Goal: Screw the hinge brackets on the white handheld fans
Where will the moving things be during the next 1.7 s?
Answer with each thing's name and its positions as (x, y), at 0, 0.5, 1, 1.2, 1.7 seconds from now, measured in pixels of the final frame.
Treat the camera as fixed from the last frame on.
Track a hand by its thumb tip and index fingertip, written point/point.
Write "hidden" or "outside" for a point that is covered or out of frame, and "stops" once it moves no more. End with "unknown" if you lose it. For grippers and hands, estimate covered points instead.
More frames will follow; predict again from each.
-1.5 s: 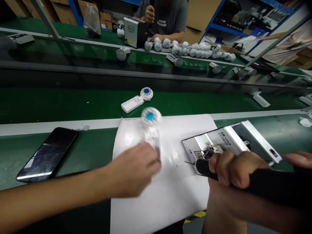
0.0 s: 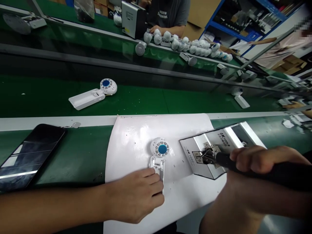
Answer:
white handheld fan with blue center: (158, 162) (158, 162) (159, 163) (159, 162) (149, 135)
black electric screwdriver: hidden hidden (219, 167) (216, 159) (268, 207)
left hand: (158, 202)/(152, 201) (158, 203)/(154, 200) (158, 201)/(154, 200) (158, 202)/(154, 200) (148, 162)/(143, 162)

